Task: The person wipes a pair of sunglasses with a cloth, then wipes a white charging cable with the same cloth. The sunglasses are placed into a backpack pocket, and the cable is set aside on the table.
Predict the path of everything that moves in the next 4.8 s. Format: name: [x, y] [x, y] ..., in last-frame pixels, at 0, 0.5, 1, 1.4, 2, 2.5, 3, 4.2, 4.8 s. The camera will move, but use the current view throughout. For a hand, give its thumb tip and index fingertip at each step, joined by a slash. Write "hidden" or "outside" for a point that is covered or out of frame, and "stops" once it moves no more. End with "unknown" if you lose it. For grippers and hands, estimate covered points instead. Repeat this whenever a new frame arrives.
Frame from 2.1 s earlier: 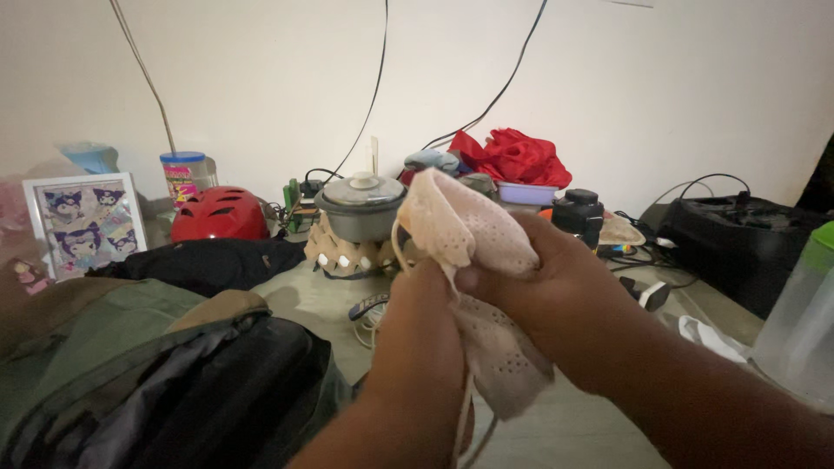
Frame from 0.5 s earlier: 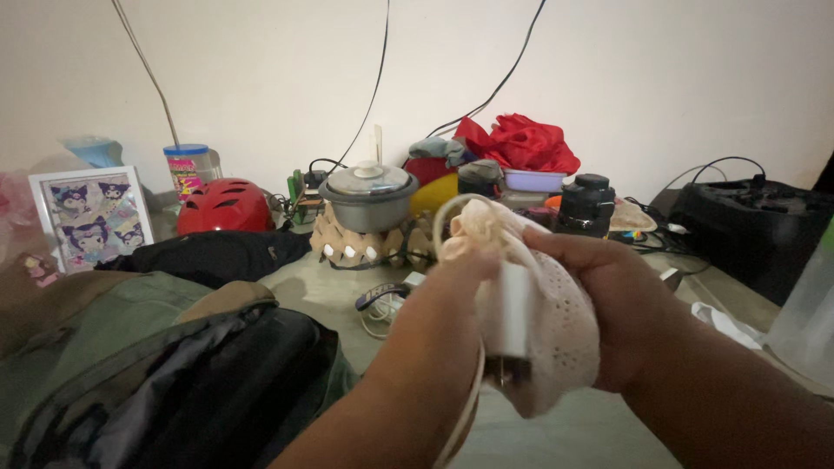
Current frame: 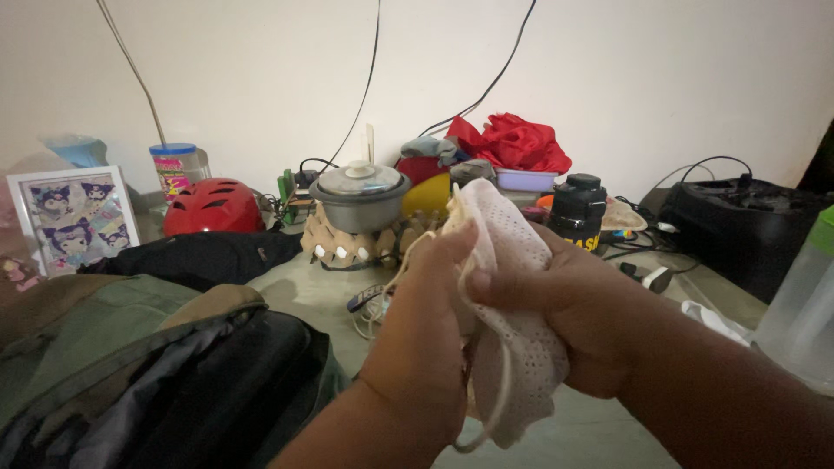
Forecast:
pale pink perforated cloth: [513, 313] [540, 314] [610, 253] [610, 286] [553, 320] [541, 312] [512, 335] [522, 393] [513, 363]
white charger with cable: [467, 313] [481, 226] [477, 255] [508, 260] [511, 278] [492, 284] [466, 289] [434, 428] [434, 428]
left hand: [461, 225]/[517, 237] [323, 223]/[342, 227] [335, 282]/[347, 282] [421, 304]/[422, 332] [531, 287]/[534, 284] [523, 285]/[517, 291] [455, 270]/[486, 305] [417, 284]/[442, 319] [486, 325]/[512, 344]
right hand: [480, 270]/[463, 237] [547, 249]/[535, 262] [639, 209]/[616, 199] [632, 235]/[603, 222] [548, 231]/[510, 254] [540, 221]/[520, 240] [488, 295]/[477, 278] [511, 416]/[524, 385] [518, 293]/[476, 310]

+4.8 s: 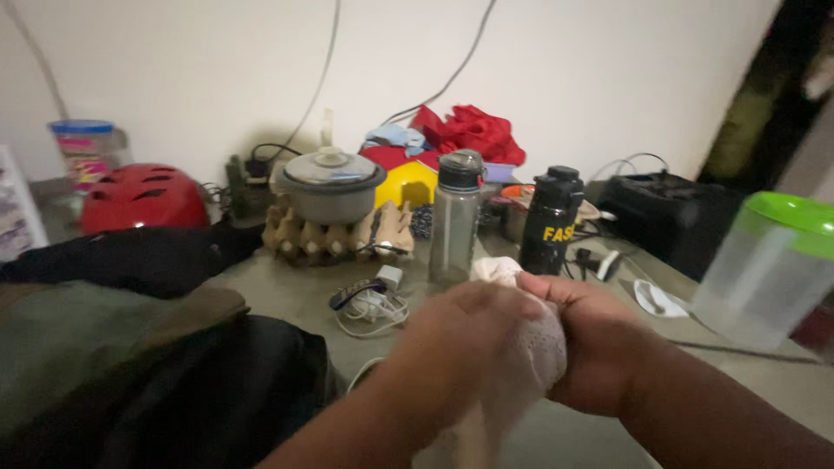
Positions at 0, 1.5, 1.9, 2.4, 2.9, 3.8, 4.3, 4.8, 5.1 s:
pale pink perforated cloth: [528, 341] [681, 275] [653, 318] [659, 343] [668, 330] [657, 292] [646, 259] [611, 241] [582, 247]
white charger with cable: [365, 371] [605, 342] [625, 251] [629, 383] [574, 300] [496, 259] [461, 265] [509, 261] [524, 370]
left hand: [509, 308]/[528, 324] [557, 360]/[505, 382] [596, 138]/[564, 163] [611, 221]/[580, 240] [586, 310]/[589, 287] [466, 271]/[451, 286] [390, 300]/[400, 314] [521, 280]/[504, 281] [579, 265]/[561, 275]
right hand: [522, 276]/[481, 295] [691, 228]/[651, 223] [654, 261]/[615, 265] [648, 273]/[613, 282] [647, 270]/[601, 274] [639, 271]/[597, 247] [635, 248]/[627, 233] [608, 245]/[595, 227] [585, 269]/[574, 247]

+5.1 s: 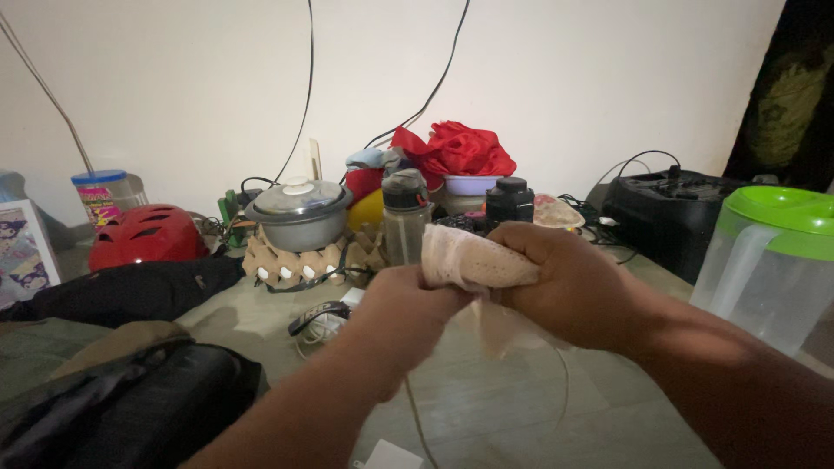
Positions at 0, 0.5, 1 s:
pale pink perforated cloth: [480, 271] [524, 278] [512, 282]
white charger with cable: [414, 404] [380, 247] [364, 426]
left hand: [477, 291]/[472, 300] [316, 232]/[327, 252] [374, 276]/[359, 246]
right hand: [478, 295]/[476, 271] [521, 282]/[518, 267] [506, 287]/[504, 268]

